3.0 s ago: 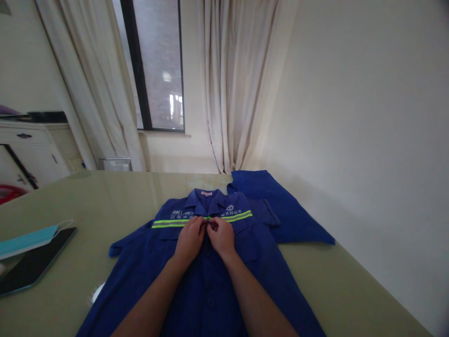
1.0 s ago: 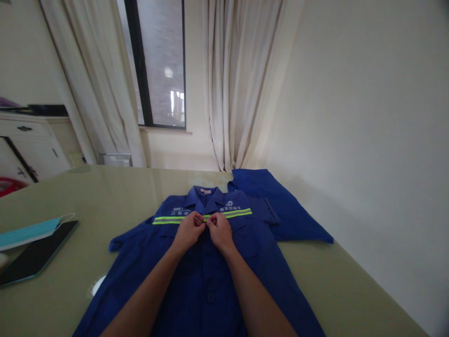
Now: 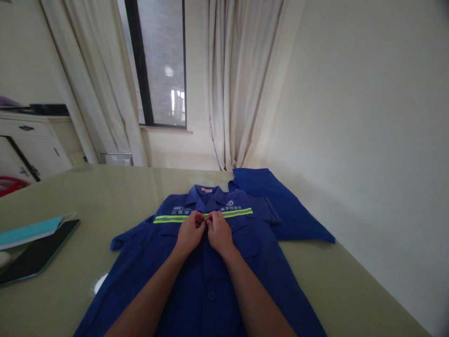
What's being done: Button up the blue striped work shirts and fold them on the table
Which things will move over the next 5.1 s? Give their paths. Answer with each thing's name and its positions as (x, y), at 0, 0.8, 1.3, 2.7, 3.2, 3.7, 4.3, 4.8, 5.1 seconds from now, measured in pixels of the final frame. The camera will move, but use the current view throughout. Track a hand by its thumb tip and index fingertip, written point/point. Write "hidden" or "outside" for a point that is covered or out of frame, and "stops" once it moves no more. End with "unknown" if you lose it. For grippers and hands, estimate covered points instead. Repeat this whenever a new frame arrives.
left hand: (204, 222)/(204, 220) (204, 220)/(205, 218) (205, 223)/(209, 221) (157, 221)/(160, 216) (153, 218)/(157, 217) unknown
right hand: (209, 221)/(207, 221) (210, 220)/(208, 220) (211, 218)/(208, 220) (202, 218)/(208, 210) (201, 218)/(209, 210) (202, 219)/(208, 211) (202, 219)/(209, 210) (202, 217)/(210, 208) (211, 209)/(211, 207)

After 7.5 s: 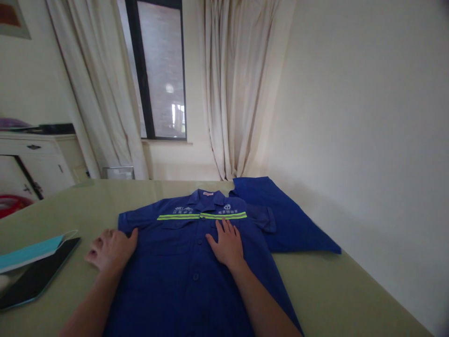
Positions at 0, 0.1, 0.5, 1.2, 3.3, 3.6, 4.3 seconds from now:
left hand: (135, 228)/(122, 231) (135, 228)/(121, 233) (145, 229)/(152, 221) (180, 229)/(182, 217) unknown

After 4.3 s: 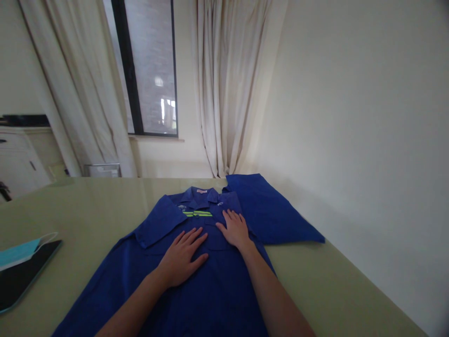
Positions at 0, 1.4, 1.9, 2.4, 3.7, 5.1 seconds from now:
blue work shirt with neon stripes: (192, 265) hidden hidden (183, 228) (216, 233) (230, 236)

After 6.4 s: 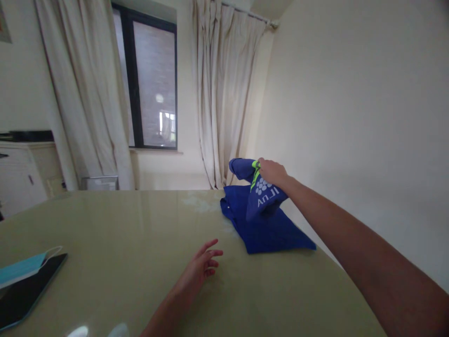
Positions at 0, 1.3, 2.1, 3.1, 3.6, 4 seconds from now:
blue work shirt with neon stripes: (261, 188) (259, 213) (255, 211) (203, 231) (210, 244) (189, 247)
left hand: (215, 250)/(216, 240) (220, 263)/(226, 261) (209, 254)/(212, 255) (179, 235)/(176, 230) (203, 249)/(201, 242) (135, 241)/(121, 239)
right hand: (259, 170)/(258, 165) (199, 286)/(190, 273) (268, 226)/(267, 228) (248, 233)/(249, 233) (242, 242)/(238, 237) (245, 238)/(247, 243)

